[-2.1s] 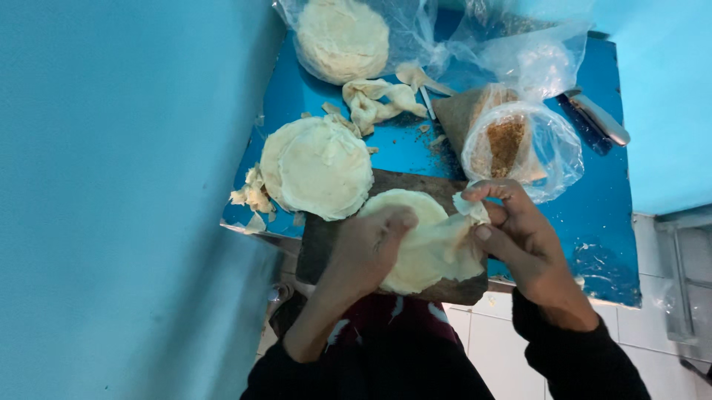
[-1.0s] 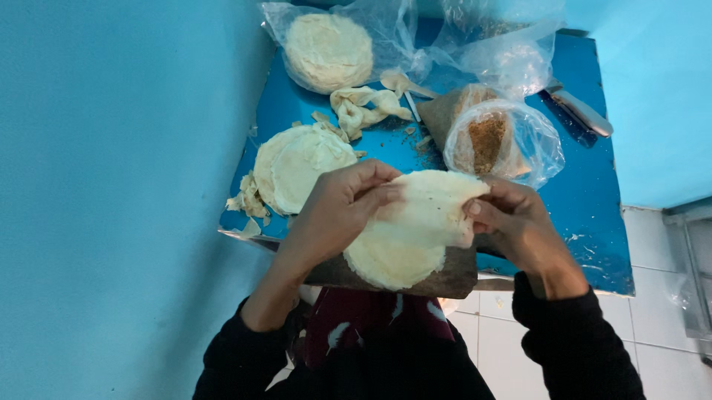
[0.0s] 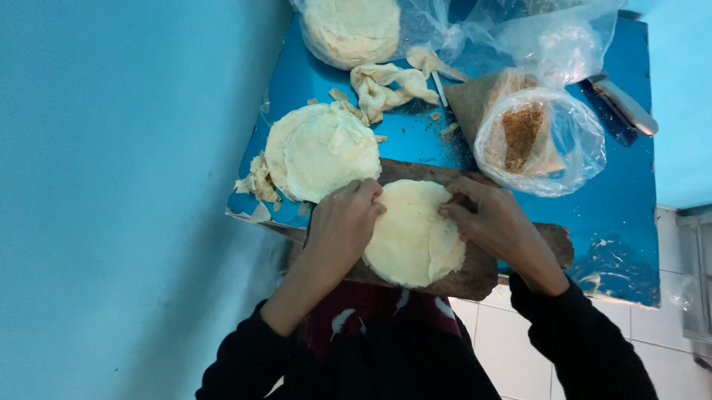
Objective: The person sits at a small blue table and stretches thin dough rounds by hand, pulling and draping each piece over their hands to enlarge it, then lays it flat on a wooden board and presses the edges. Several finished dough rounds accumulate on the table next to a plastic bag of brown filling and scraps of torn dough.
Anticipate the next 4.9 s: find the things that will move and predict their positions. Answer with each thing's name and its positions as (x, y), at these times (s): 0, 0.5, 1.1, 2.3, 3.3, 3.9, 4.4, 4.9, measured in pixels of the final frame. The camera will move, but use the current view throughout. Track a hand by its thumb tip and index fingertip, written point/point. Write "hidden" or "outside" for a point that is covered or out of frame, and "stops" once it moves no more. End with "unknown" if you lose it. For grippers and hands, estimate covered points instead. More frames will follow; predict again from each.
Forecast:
bunch of thin dough sheets: (330, 153) (330, 153) (320, 152) (346, 151) (321, 123) (360, 135) (394, 144) (412, 162)
left hand: (385, 207)/(377, 196) (340, 192)/(339, 182) (306, 162)/(298, 173) (322, 140)/(321, 104) (292, 121)/(310, 101) (318, 127)/(346, 113) (393, 168)/(388, 125) (406, 178)/(408, 135)
right hand: (442, 211)/(449, 207) (442, 198)/(448, 181) (348, 190)/(340, 166) (357, 124)/(352, 112) (368, 130)/(367, 104) (403, 181)/(400, 167) (417, 180)/(419, 170) (451, 144)/(447, 135)

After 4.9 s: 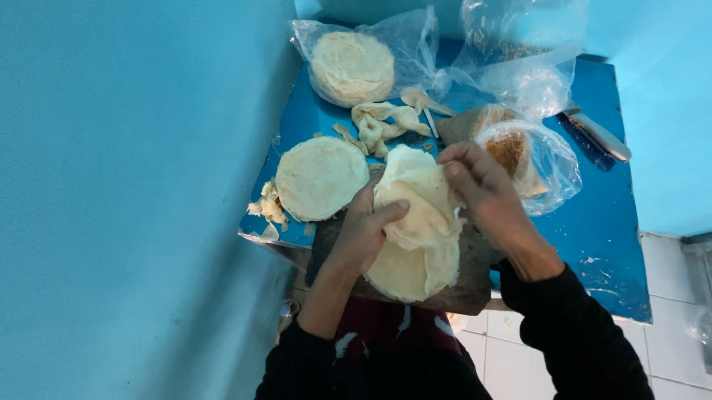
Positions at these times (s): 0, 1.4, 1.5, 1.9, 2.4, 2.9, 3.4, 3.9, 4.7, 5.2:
bunch of thin dough sheets: (408, 189) (299, 245) (302, 244) (311, 246) (323, 245) (316, 245) (314, 246) (356, 240) (416, 211) (419, 211)
thin round dough sheet: (428, 211) (413, 251) (413, 251) (414, 253) (406, 253) (406, 256) (403, 257) (431, 275) stops
left hand: (405, 204)/(406, 167) (261, 214)/(269, 191) (267, 213)/(275, 192) (280, 211)/(287, 190) (294, 211)/(299, 188) (288, 212)/(295, 191) (286, 213)/(292, 192) (333, 208)/(334, 189) (428, 247)/(401, 178) (427, 244)/(406, 181)
right hand: (445, 174)/(441, 166) (422, 213)/(425, 220) (424, 217)/(427, 220) (444, 232)/(446, 217) (415, 242)/(407, 227) (404, 237)/(402, 227) (391, 229)/(387, 218) (454, 264)/(450, 245) (437, 249)/(442, 231) (444, 245)/(444, 231)

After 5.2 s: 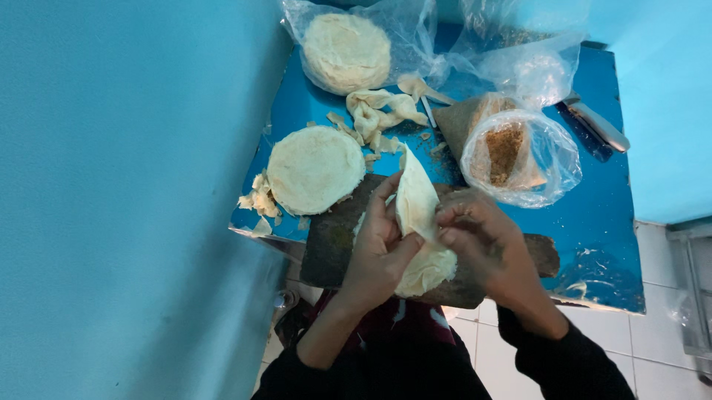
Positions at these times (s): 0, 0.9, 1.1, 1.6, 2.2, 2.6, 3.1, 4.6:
bunch of thin dough sheets: (416, 202) (420, 205) (414, 203) (409, 229) (337, 235) (263, 235) (275, 238) (301, 234)
thin round dough sheet: hidden hidden hidden (442, 228) (501, 211) (446, 239) (413, 246) (394, 247)
left hand: (423, 236)/(402, 172) (424, 238)/(405, 175) (417, 226)/(398, 175) (403, 213)/(404, 185) (286, 213)/(294, 196) (205, 230)/(225, 198) (231, 229)/(238, 201) (261, 218)/(259, 192)
right hand: (441, 238)/(441, 223) (446, 221)/(447, 213) (449, 218)/(450, 209) (440, 213)/(446, 197) (534, 179)/(526, 171) (477, 201)/(464, 192) (444, 213)/(436, 211) (390, 226)/(385, 213)

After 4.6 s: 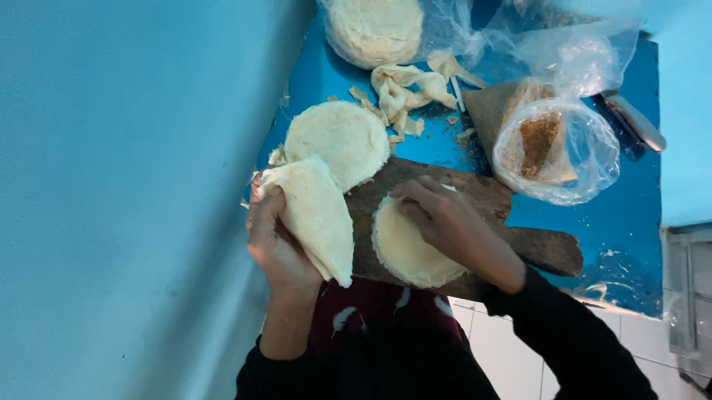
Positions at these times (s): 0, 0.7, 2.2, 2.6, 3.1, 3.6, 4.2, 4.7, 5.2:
bunch of thin dough sheets: (315, 214) (410, 194) (437, 187) (420, 212) (388, 214) (290, 220) (297, 218) (385, 199) (429, 186)
thin round dough sheet: (419, 237) (445, 260) (445, 260) (445, 260) (445, 260) hidden hidden hidden hidden
thin round dough sheet: hidden hidden hidden (472, 213) (514, 214) (432, 227) (437, 243) stops
left hand: (273, 195)/(273, 167) (376, 190)/(393, 166) (429, 218)/(429, 172) (416, 204)/(424, 182) (344, 192)/(347, 176) (241, 201)/(249, 186) (263, 198)/(269, 177) (355, 190)/(363, 171) (395, 203)/(420, 172)
right hand: (406, 211)/(402, 198) (423, 239)/(437, 218) (459, 211)/(455, 203) (480, 194)/(475, 199) (530, 174)/(529, 169) (473, 192)/(466, 184) (483, 231)/(488, 206) (443, 252)/(446, 236) (431, 234)/(442, 213)

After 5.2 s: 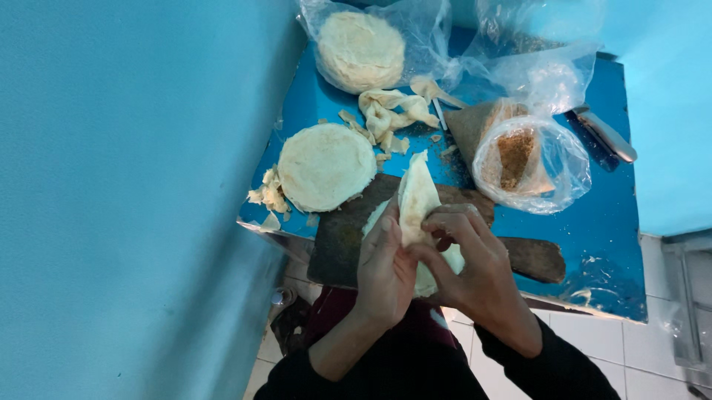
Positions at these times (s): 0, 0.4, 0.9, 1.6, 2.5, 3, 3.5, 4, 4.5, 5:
bunch of thin dough sheets: (417, 202) (422, 201) (420, 203) (413, 235) (288, 243) (378, 288) (368, 259) (421, 235) (416, 195) (428, 193)
thin round dough sheet: hidden hidden hidden (461, 232) (421, 243) (420, 247) (430, 264) stops
left hand: (385, 220)/(409, 189) (436, 243)/(427, 190) (431, 238)/(421, 190) (399, 221)/(406, 192) (254, 223)/(267, 201) (387, 270)/(385, 251) (372, 244)/(376, 238) (391, 211)/(413, 205) (386, 205)/(407, 192) (434, 229)/(427, 178)
right hand: (421, 248)/(430, 228) (447, 229)/(441, 224) (443, 226)/(443, 220) (460, 212)/(464, 203) (449, 212)/(447, 206) (469, 240)/(470, 217) (433, 279)/(430, 249) (458, 192)/(461, 189) (430, 242)/(433, 232) (455, 222)/(446, 226)

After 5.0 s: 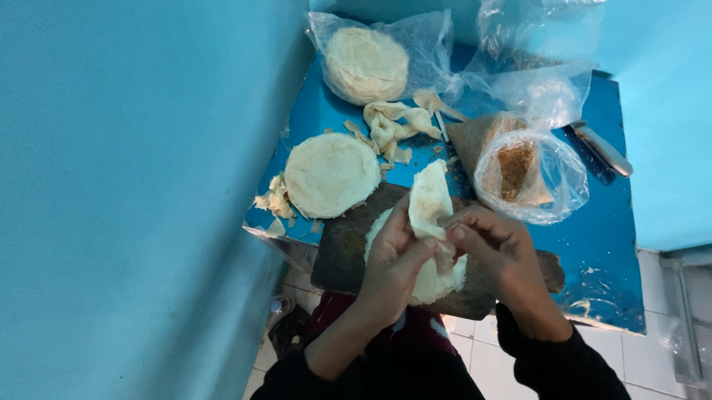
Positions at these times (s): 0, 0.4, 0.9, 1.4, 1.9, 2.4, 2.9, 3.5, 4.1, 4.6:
bunch of thin dough sheets: (431, 203) (430, 207) (431, 211) (425, 222) (412, 238) (284, 241) (362, 293) (350, 321) (335, 328) (367, 333)
thin round dough sheet: hidden hidden hidden (456, 228) (481, 233) (551, 233) (422, 253) (413, 256) stops
left hand: (436, 239)/(429, 189) (427, 239)/(425, 192) (420, 234)/(419, 193) (419, 223)/(428, 202) (384, 212)/(395, 204) (234, 226)/(258, 205) (384, 273)/(384, 252) (387, 283)/(372, 284) (402, 307)/(399, 282) (394, 297)/(389, 271)
right hand: (456, 232)/(447, 236) (467, 221)/(457, 226) (446, 240)/(453, 210) (469, 223)/(464, 212) (508, 203)/(501, 197) (563, 203)/(553, 194) (448, 233)/(441, 229) (438, 236)/(441, 226) (408, 218)/(410, 211) (454, 250)/(450, 239)

